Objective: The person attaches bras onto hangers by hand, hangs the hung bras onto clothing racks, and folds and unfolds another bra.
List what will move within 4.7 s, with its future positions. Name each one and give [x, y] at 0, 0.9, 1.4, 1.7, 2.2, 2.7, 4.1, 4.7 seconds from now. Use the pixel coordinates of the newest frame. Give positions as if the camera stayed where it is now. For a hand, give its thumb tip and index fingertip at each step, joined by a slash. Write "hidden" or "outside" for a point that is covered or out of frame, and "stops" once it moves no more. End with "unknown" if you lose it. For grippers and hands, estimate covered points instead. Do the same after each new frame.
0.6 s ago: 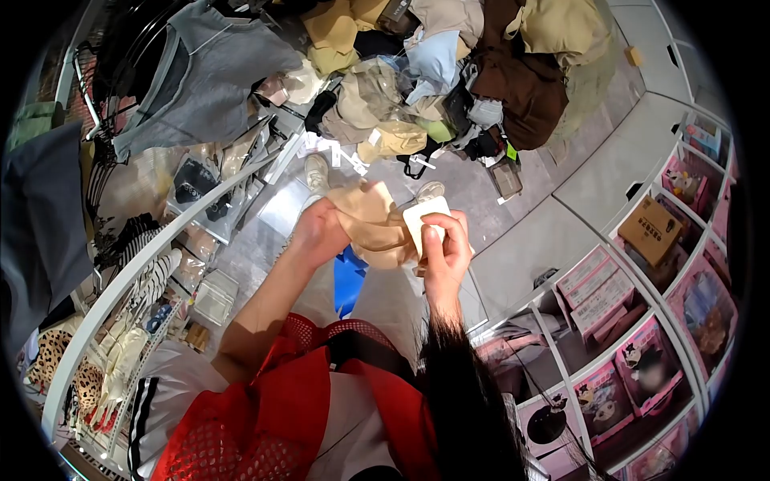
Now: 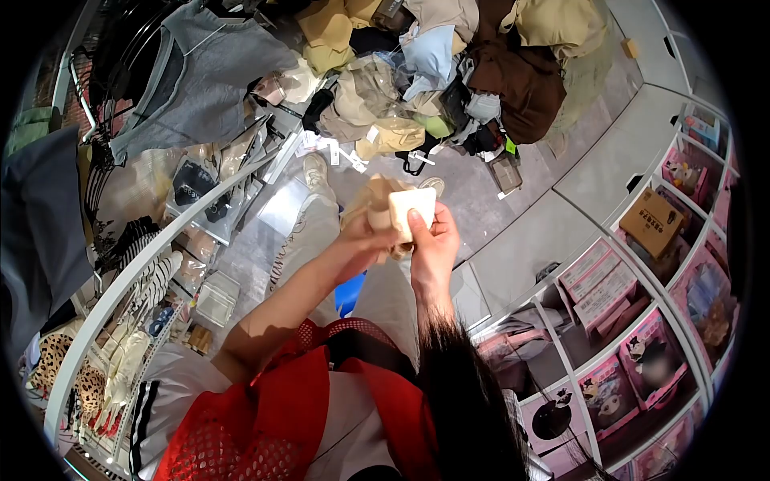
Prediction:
beige bra with lettered straps: [385, 210] [375, 228] [389, 211] [382, 221] [385, 211] [381, 206] [373, 213] [366, 215]
left hand: [396, 230]/[404, 207] [365, 220]/[372, 207] [374, 232]/[383, 222] [390, 253]/[388, 238] [377, 239]/[387, 231] [378, 244]/[390, 237] [370, 244]/[383, 234] [365, 248]/[379, 244]
right hand: [412, 214]/[417, 200] [405, 223]/[406, 223] [417, 225]/[414, 223] [427, 234]/[424, 231] [411, 244]/[407, 236] [418, 240]/[417, 232] [402, 252]/[408, 244] [409, 250]/[410, 241]

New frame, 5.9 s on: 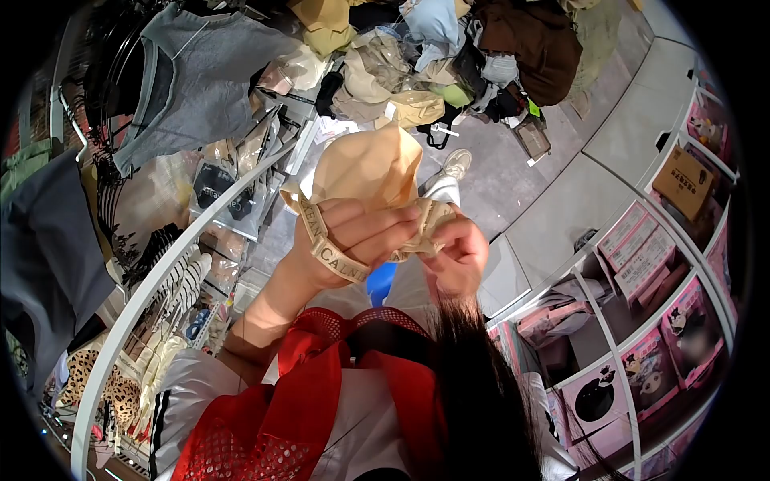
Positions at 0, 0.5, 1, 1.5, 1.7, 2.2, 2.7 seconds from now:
beige bra with lettered straps: [375, 180] [383, 167] [381, 170] [403, 174] [401, 188] [398, 300] [303, 476]
left hand: [388, 234]/[409, 224] [392, 237]/[416, 223] [394, 231]/[415, 224] [252, 159]/[271, 155] [218, 170]/[257, 141] [238, 372]/[221, 374] outside
right hand: [413, 254]/[433, 241] [415, 254]/[435, 246] [427, 251]/[444, 241] [438, 224]/[453, 182] [474, 227]/[476, 191] [575, 208]/[584, 161] [312, 444]/[303, 440]

